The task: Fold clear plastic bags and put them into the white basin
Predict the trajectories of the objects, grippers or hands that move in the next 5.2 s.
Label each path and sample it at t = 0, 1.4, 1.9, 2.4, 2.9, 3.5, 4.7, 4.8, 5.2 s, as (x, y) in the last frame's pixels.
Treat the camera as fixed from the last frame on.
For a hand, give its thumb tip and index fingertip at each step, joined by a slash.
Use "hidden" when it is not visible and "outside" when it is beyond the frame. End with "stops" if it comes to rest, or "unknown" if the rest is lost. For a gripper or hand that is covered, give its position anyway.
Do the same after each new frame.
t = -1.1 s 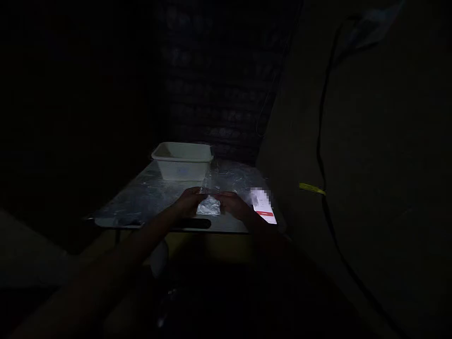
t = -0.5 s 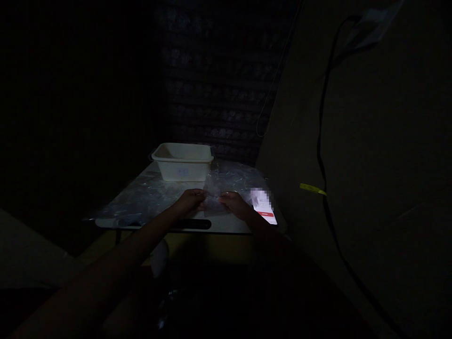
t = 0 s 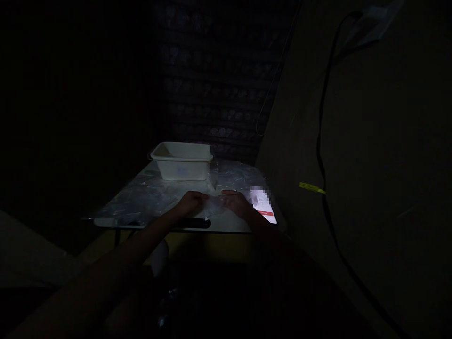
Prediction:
small folded clear plastic bag: (215, 202) (212, 203) (207, 200) (208, 195) (211, 193) (194, 169) (197, 175) stops
left hand: (204, 203)/(210, 200) (203, 195)/(206, 202) (208, 202)/(207, 202) (207, 193)/(205, 193) (185, 171)/(184, 157) (182, 189)/(181, 190) (188, 191)/(186, 193) stops
right hand: (223, 201)/(219, 195) (221, 201)/(219, 197) (211, 193)/(208, 192) (213, 191)/(215, 194) (219, 194)/(222, 199) (202, 162)/(200, 164) (201, 171)/(201, 170) (201, 171)/(201, 171) (199, 172)/(198, 173)

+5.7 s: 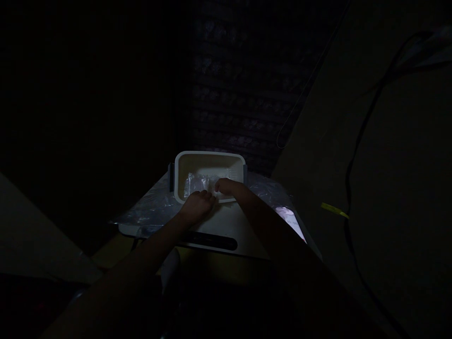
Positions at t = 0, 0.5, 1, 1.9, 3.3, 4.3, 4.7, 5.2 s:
clear plastic bag: hidden hidden (247, 194) (241, 199) (244, 206) (252, 214) (249, 209) (253, 207)
left hand: (213, 204)/(211, 204) (206, 191)/(209, 188) (205, 187)/(210, 173) (226, 197)/(225, 193) (230, 187)/(228, 191) (231, 188)/(231, 188) (221, 186)/(220, 182) (235, 202)/(230, 189)

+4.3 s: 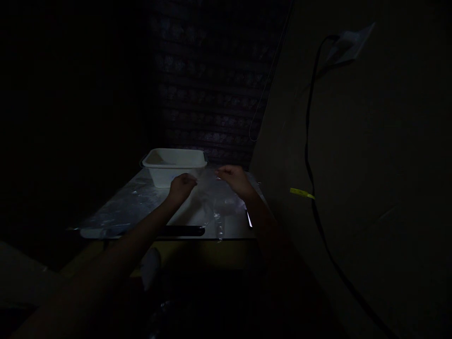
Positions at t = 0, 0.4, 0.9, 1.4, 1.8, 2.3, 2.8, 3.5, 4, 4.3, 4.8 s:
clear plastic bag: (215, 202) (213, 199) (217, 196) (214, 194) (208, 186) (206, 184) (208, 183) (210, 192) (204, 209) (201, 209) (193, 217)
left hand: (196, 182)/(197, 182) (186, 182)/(187, 178) (200, 194)/(198, 183) (194, 175)/(192, 180) (188, 165)/(187, 175) (185, 161)/(183, 171) (187, 165)/(184, 172) (189, 199)/(189, 199) (182, 222)/(193, 218) (177, 217)/(186, 202) (180, 225)/(170, 242)
right hand: (215, 172)/(215, 177) (224, 167)/(225, 175) (227, 170)/(227, 176) (232, 168)/(231, 172) (226, 172)/(225, 173) (227, 170)/(227, 175) (227, 169)/(227, 175) (234, 204)/(227, 201) (222, 220)/(216, 213) (210, 223)/(207, 214) (195, 214)/(191, 212)

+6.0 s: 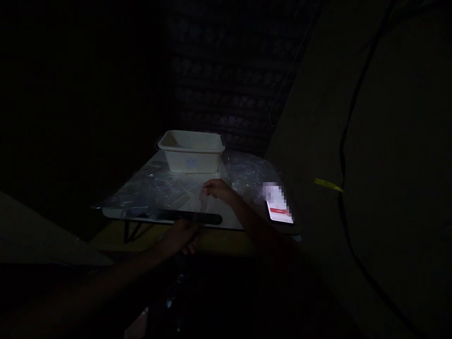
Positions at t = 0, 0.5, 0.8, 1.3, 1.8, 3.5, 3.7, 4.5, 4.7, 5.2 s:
clear plastic bag: (213, 206) (215, 206) (218, 207) (221, 207) (221, 208) (239, 204) (239, 204) (233, 204) (229, 205) (229, 206)
left hand: (203, 225)/(198, 240) (199, 228)/(196, 242) (201, 231)/(196, 242) (205, 243)/(208, 213) (203, 251)/(211, 220) (249, 218)/(247, 203) (249, 218)/(245, 203) (246, 216)/(241, 205) (223, 197)/(219, 194) (230, 208)/(231, 197)
right hand: (205, 191)/(203, 189) (213, 189)/(209, 189) (223, 191)/(216, 191) (222, 196)/(214, 190) (211, 214)/(209, 199) unknown

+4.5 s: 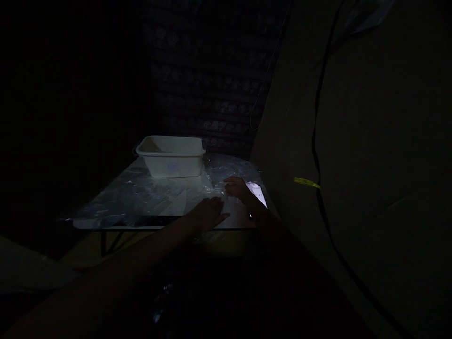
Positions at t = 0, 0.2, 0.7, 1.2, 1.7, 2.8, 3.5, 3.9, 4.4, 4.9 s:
clear plastic bag: (215, 206) (212, 207) (212, 208) (213, 209) (213, 209) (210, 212) (208, 213) (208, 213) (207, 208) (205, 199)
left hand: (227, 216)/(223, 206) (205, 199)/(202, 197) (212, 210)/(214, 200) (209, 213)/(210, 202) (212, 214)/(211, 201) (185, 232)/(200, 225) (185, 227)/(196, 220) (184, 226)/(195, 221) (186, 219)/(194, 216) (188, 203)/(187, 205)
right hand: (225, 187)/(223, 183) (218, 187)/(217, 184) (223, 193)/(220, 191) (225, 206)/(222, 206) (217, 210)/(215, 199) (228, 236)/(222, 211) (223, 220)/(217, 218) (226, 218)/(218, 216) (227, 216)/(219, 214) (222, 199)/(221, 210)

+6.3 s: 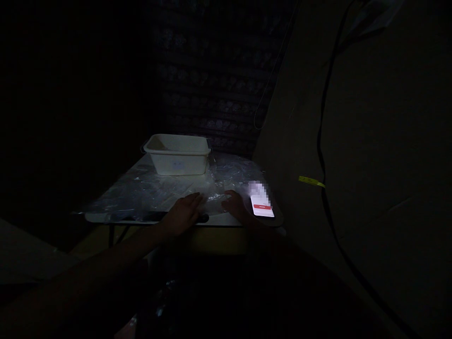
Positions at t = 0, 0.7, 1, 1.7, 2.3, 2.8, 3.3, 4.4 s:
left hand: (200, 211)/(203, 198) (200, 213)/(199, 202) (209, 207)/(211, 193) (211, 211)/(197, 193) (215, 218)/(216, 217) (213, 206)/(211, 209) (212, 218)/(214, 218) unknown
right hand: (224, 203)/(221, 193) (229, 200)/(229, 192) (206, 196)/(203, 188) (210, 203)/(213, 192) (226, 185)/(221, 180) (232, 179)/(225, 182) (237, 177)/(230, 184) (226, 185)/(215, 191)

